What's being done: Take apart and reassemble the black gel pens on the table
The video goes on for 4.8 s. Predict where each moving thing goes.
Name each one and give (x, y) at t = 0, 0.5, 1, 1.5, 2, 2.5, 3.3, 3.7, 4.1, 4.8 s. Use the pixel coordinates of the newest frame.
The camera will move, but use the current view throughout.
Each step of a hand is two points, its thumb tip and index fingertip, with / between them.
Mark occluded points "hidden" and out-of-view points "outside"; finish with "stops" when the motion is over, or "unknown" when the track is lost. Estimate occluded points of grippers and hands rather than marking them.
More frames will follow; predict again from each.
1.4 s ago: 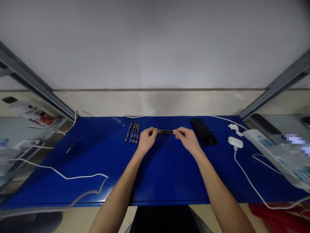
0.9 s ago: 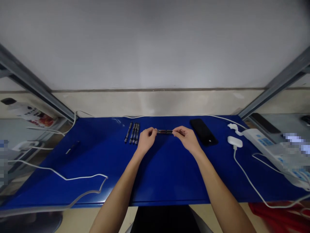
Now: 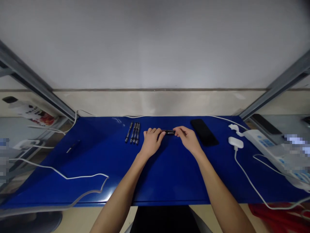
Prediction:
black gel pen: (166, 131) (163, 130) (164, 130) (170, 132) (168, 133) (167, 133) (170, 134) (164, 133) (170, 131) (180, 138)
left hand: (164, 133)/(163, 136) (160, 130)/(158, 134) (160, 130)/(158, 134) (168, 136)/(168, 134) (167, 135)/(168, 135) (169, 136)/(168, 134) (169, 137)/(171, 135) (167, 132)/(166, 134) (167, 131)/(166, 136) (171, 133)/(180, 144)
right hand: (177, 129)/(174, 131) (182, 131)/(183, 131) (178, 129)/(177, 127) (172, 132)/(173, 141) (169, 135)/(171, 137) (171, 134)/(172, 140) (172, 133)/(176, 140) (170, 134)/(168, 131) (181, 126)/(179, 128) (196, 123)/(193, 134)

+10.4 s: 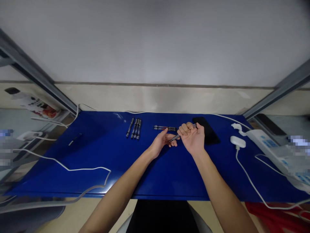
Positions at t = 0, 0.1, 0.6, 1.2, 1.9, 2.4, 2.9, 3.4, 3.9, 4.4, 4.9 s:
black gel pen: (181, 135) (181, 135) (181, 135) (181, 135) (181, 134) (180, 135) (180, 135) (180, 135) (174, 126) (163, 127) (142, 125)
left hand: (167, 128)/(180, 140) (167, 128)/(180, 140) (167, 128)/(180, 140) (168, 128)/(180, 140) (167, 128)/(180, 140) (168, 128)/(180, 140) (169, 128)/(180, 140) (169, 129)/(180, 140) (169, 129)/(170, 127) (162, 124)/(164, 125) (143, 127)/(141, 128)
right hand: (196, 122)/(195, 131) (196, 122)/(195, 131) (196, 122)/(195, 131) (196, 122)/(195, 131) (196, 121)/(195, 131) (196, 121)/(195, 130) (196, 121)/(194, 130) (196, 120)/(195, 130) (190, 119)/(182, 123) (166, 133)/(163, 141) (171, 131)/(170, 135)

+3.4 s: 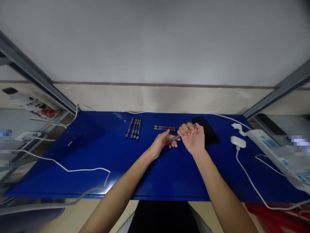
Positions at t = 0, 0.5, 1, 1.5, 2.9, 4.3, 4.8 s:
black gel pen: (180, 135) (174, 126) (163, 127) (141, 124) (139, 129) stops
left hand: (169, 129)/(181, 140) (169, 129)/(170, 127) (162, 124)/(164, 125) (142, 127)/(140, 128) (166, 132)/(165, 134) (166, 130)/(165, 134) (168, 132)/(165, 133)
right hand: (196, 120)/(195, 130) (190, 119)/(182, 122) (166, 133)/(163, 141) (171, 131)/(170, 135) (170, 135)/(165, 135) (173, 132)/(172, 122) (170, 135)/(174, 122)

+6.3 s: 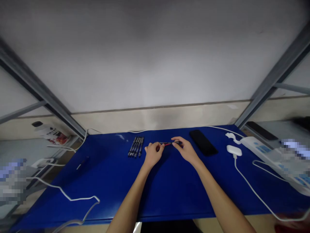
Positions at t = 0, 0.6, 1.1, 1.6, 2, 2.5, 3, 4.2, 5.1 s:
right hand: (174, 143)/(172, 140) (182, 142)/(179, 140) (175, 141)/(173, 150) (173, 143)/(172, 144) (175, 140)/(175, 149) stops

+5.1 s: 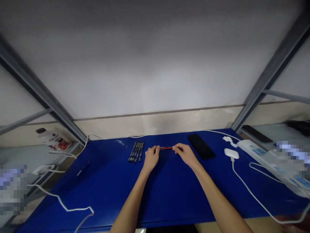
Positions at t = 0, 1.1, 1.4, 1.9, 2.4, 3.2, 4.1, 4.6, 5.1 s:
right hand: (173, 147)/(173, 151) (174, 146)/(175, 153) (173, 147)/(173, 150) (174, 146)/(174, 153) (171, 148)/(173, 156) (179, 150)/(182, 152) (178, 143)/(177, 144) (176, 144)/(175, 145) (175, 145)/(174, 145)

